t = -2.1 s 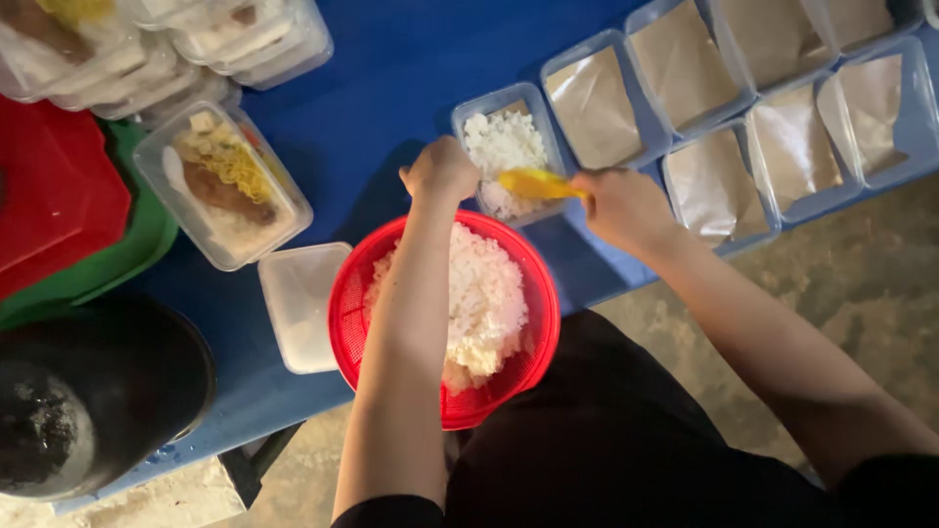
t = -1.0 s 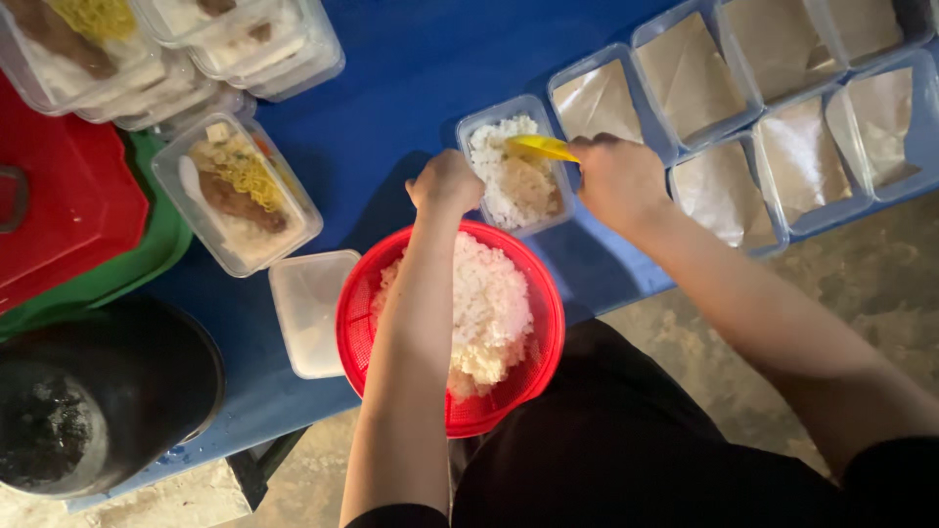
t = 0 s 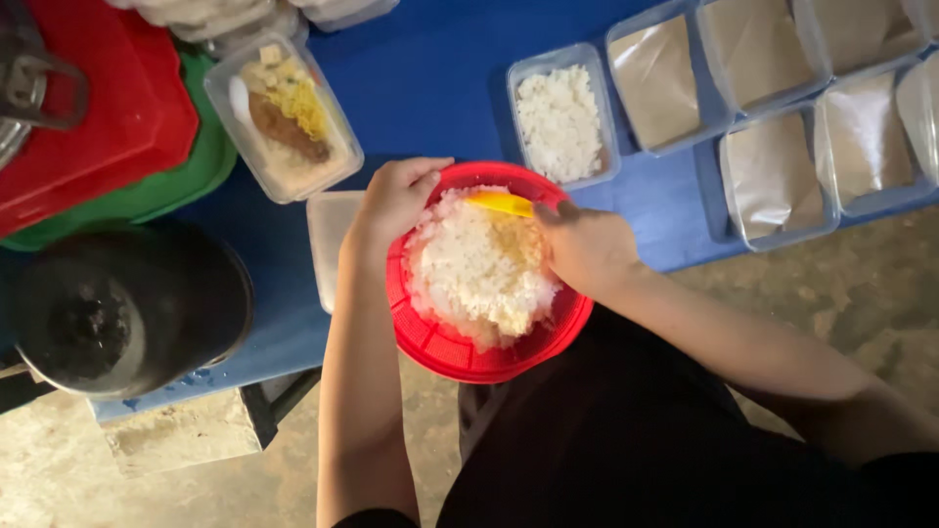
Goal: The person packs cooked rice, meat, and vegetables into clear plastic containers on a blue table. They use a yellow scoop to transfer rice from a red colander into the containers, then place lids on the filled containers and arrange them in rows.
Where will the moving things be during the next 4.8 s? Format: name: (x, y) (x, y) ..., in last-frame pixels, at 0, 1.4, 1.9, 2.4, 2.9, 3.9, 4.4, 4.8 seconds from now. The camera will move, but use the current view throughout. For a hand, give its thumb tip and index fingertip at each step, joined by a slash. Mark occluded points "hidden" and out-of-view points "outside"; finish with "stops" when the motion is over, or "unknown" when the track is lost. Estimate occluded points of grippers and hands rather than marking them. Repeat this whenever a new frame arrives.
yellow rice scoop: (506, 204) (582, 121) (572, 100) (577, 89) (580, 126) (607, 203) (573, 218) (477, 252)
red colander of rice: (489, 271) (483, 277) (483, 277) (483, 277) (483, 277) (504, 290) (524, 276) (518, 281)
clear paper-lined plastic container: (562, 119) (561, 117) (564, 113) (539, 94) (500, 95) (487, 104) stops
clear paper-lined plastic container: (668, 79) (668, 79) (668, 79) (668, 79) (618, 73) (584, 79) stops
left hand: (437, 170)/(447, 158) (511, 128)/(508, 118) (516, 135)/(515, 131) (494, 118)/(500, 123) (454, 117)/(461, 123) (398, 248)/(400, 232) (407, 263)/(406, 247) (403, 269)/(412, 247)
right hand: (548, 246)/(540, 210) (626, 157)/(612, 134) (611, 143)/(597, 116) (616, 136)/(611, 109) (610, 155)/(610, 148) (606, 249)/(612, 239) (616, 230)/(610, 206) (519, 240)/(490, 236)

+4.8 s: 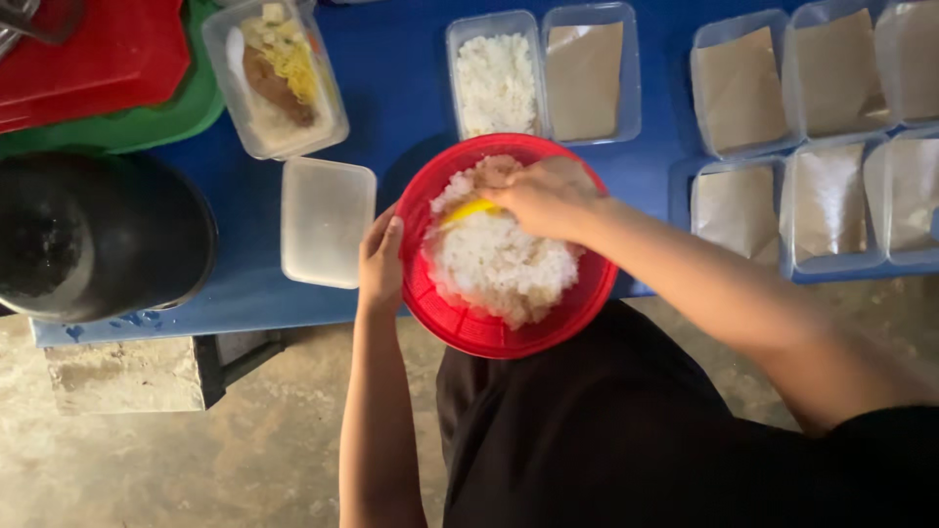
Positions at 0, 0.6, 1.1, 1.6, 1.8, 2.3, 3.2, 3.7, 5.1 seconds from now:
yellow rice scoop: (472, 210) (508, 219) (538, 210) (566, 218) (573, 222) (574, 258) (667, 127) (626, 83) (518, 229)
red colander of rice: (506, 245) (505, 238) (508, 237) (525, 252) stops
clear paper-lined plastic container: (590, 73) (590, 73) (590, 73) (590, 73) (590, 73) (590, 73) (590, 73) (622, 78) (609, 72)
left hand: (396, 216)/(409, 200) (401, 213)/(413, 197) (402, 211)/(415, 195) (398, 191)/(401, 177) (421, 147)/(424, 135) (448, 131)/(451, 119) (534, 92)/(527, 100) (576, 91)/(576, 91) (417, 212)/(422, 192)
right hand: (515, 204)/(487, 198) (536, 223)/(526, 217) (572, 213)/(578, 209) (599, 226)/(593, 226) (604, 230)/(594, 223) (603, 256)/(590, 252) (695, 151)/(690, 149) (658, 143)/(660, 97) (555, 233)/(542, 234)

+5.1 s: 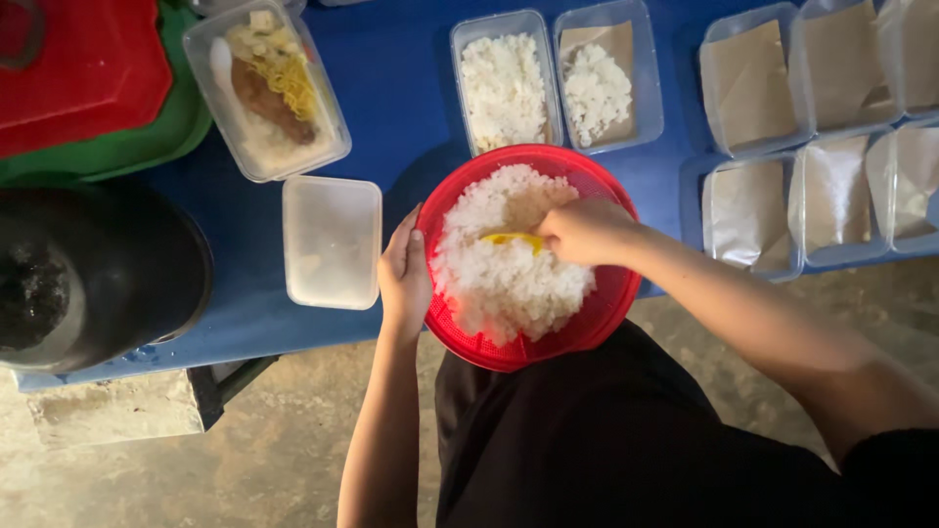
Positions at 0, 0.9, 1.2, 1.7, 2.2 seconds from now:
yellow rice scoop: (518, 239) (550, 233) (658, 105) (640, 71) (634, 109)
left hand: (415, 231)/(418, 207) (411, 226)/(415, 203) (470, 173)/(471, 153) (579, 107)/(579, 107) (568, 101)/(571, 99)
right hand: (556, 243)/(542, 243) (595, 244)/(580, 239) (685, 140)/(679, 130) (667, 132)/(666, 87) (677, 143)/(663, 113)

